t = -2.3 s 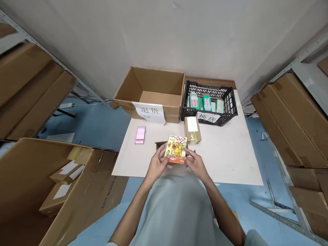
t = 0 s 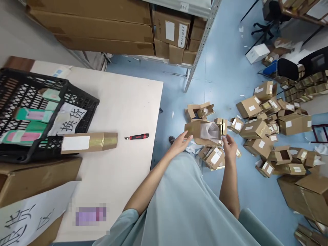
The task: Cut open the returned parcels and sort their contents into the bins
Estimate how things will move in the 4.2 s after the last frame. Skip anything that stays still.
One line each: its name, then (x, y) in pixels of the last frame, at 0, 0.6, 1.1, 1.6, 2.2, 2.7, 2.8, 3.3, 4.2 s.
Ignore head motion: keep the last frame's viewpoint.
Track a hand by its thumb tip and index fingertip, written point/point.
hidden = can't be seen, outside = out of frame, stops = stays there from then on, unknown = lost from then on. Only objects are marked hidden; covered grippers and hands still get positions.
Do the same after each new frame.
yellow-taped parcel with white labels: (89, 143) (89, 143) (89, 143) (86, 143) (121, 170) (120, 168) (122, 168) (123, 166) (127, 167)
left hand: (191, 135)/(188, 131) (165, 116)/(166, 117) (117, 154)/(122, 154) (97, 194)/(106, 186) (125, 188)/(112, 187) unknown
right hand: (221, 135)/(223, 133) (181, 105)/(181, 107) (115, 134)/(113, 126) (104, 152)/(98, 140) (136, 158)/(117, 149) (126, 158)/(123, 154) (120, 155)/(123, 151) (131, 150)/(133, 151) (125, 153)/(130, 149)

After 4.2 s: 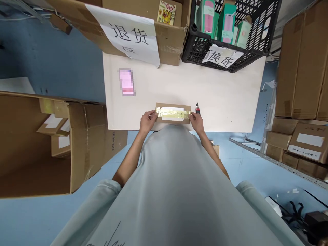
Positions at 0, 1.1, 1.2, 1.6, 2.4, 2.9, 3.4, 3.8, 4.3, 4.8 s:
yellow-taped parcel with white labels: (173, 113) (173, 114) (172, 116) (172, 116) (174, 109) (186, 111) (185, 108) (171, 107) (163, 103) (175, 110)
left hand: (157, 113)/(156, 111) (157, 115)/(158, 112) (157, 117)/(158, 113) (163, 126)/(157, 117) (160, 112)/(158, 107) (183, 119)/(184, 110) (177, 112)/(178, 108) (152, 106)/(152, 106) (142, 104)/(141, 104) (158, 115)/(157, 114)

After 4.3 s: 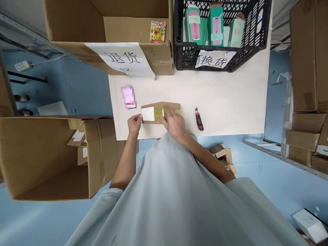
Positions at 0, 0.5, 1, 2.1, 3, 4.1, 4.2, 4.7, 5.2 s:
yellow-taped parcel with white labels: (160, 113) (173, 118) (172, 124) (172, 121) (170, 121) (174, 121) stops
red and black utility knife: (199, 120) (199, 120) (199, 120) (192, 124) (149, 129) (160, 127) (171, 124) (198, 118) (200, 117)
left hand: (142, 116)/(142, 115) (157, 124)/(156, 123) (155, 127)/(155, 125) (159, 127)/(159, 122) (160, 127)/(161, 119) (159, 127)/(159, 119) (159, 127)/(159, 119) (160, 126)/(158, 119) (157, 126)/(156, 118)
right hand: (162, 116)/(164, 115) (189, 122)/(189, 122) (188, 125)/(188, 125) (198, 121)/(200, 118) (167, 126)/(170, 123) (180, 123)/(180, 123) (190, 121)/(188, 122) (206, 118)/(201, 118) (195, 119)/(192, 119)

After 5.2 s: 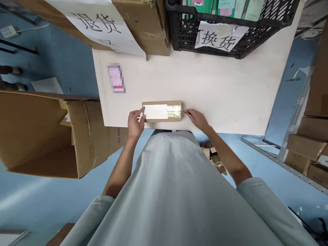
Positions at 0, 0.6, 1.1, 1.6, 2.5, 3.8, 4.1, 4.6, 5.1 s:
yellow-taped parcel with white labels: (162, 111) (150, 112) (149, 112) (143, 114) (149, 114) (151, 112) (148, 114) (148, 110) (148, 110)
red and black utility knife: (188, 112) (173, 112) (165, 111) (157, 118) (138, 119) (136, 130) (163, 125) (168, 118) (167, 114)
left hand: (144, 116)/(143, 107) (131, 117)/(131, 106) (139, 118)/(140, 106) (135, 108)/(138, 103) (139, 107)/(141, 104) (136, 104)/(139, 101) (140, 107)/(142, 101) (160, 115)/(164, 110) (159, 115)/(166, 110)
right hand: (187, 113)/(185, 112) (171, 110)/(170, 111) (157, 112)/(162, 107) (151, 121)/(158, 114) (134, 124)/(144, 115) (138, 140)/(143, 127) (161, 130)/(166, 122) (168, 122)/(169, 113) (165, 120)/(171, 111)

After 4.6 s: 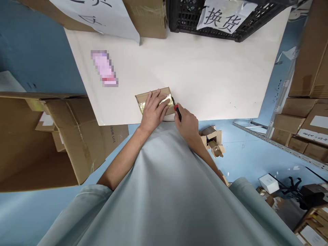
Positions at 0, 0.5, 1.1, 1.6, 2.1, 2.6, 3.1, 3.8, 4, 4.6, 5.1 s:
red and black utility knife: (176, 109) (175, 105) (173, 111) (172, 112) (176, 121) (176, 119) (179, 114) (183, 117) (182, 115) (178, 108) (183, 118)
right hand: (178, 113)/(176, 104) (175, 112)/(178, 102) (173, 119)/(178, 111) (169, 115)/(178, 106) (175, 126)/(181, 121) (175, 122)/(180, 114) (179, 118)/(182, 108) (185, 122)/(185, 113) (182, 119)/(181, 107) (180, 114)/(180, 104) (183, 118)/(182, 109)

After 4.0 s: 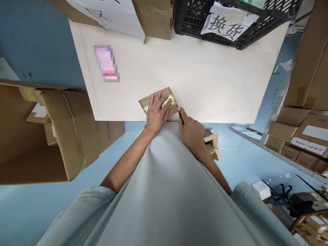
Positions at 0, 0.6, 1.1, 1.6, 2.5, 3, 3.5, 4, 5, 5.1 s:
yellow-taped parcel with white labels: (159, 103) (158, 103) (154, 103) (142, 112) (161, 103) (160, 102) (161, 101) (170, 107) (165, 101) (165, 101)
red and black utility knife: (180, 115) (178, 108) (182, 119) (174, 107) (168, 105) (154, 105) (161, 103) (174, 108) (188, 103) (189, 102)
left hand: (172, 108)/(172, 100) (171, 106)/(173, 99) (166, 108)/(167, 101) (134, 122)/(133, 113) (145, 106)/(146, 99) (146, 105)/(147, 99) (145, 103)/(146, 97) (153, 105)/(155, 100) (149, 105)/(145, 100) (149, 105)/(145, 100)
right hand: (181, 119)/(181, 107) (179, 114)/(180, 105) (182, 118)/(181, 110) (171, 100)/(171, 105) (166, 107)/(167, 102) (152, 108)/(156, 104) (161, 103)/(160, 104) (180, 111)/(178, 109) (189, 103)/(185, 101) (190, 102)/(185, 100)

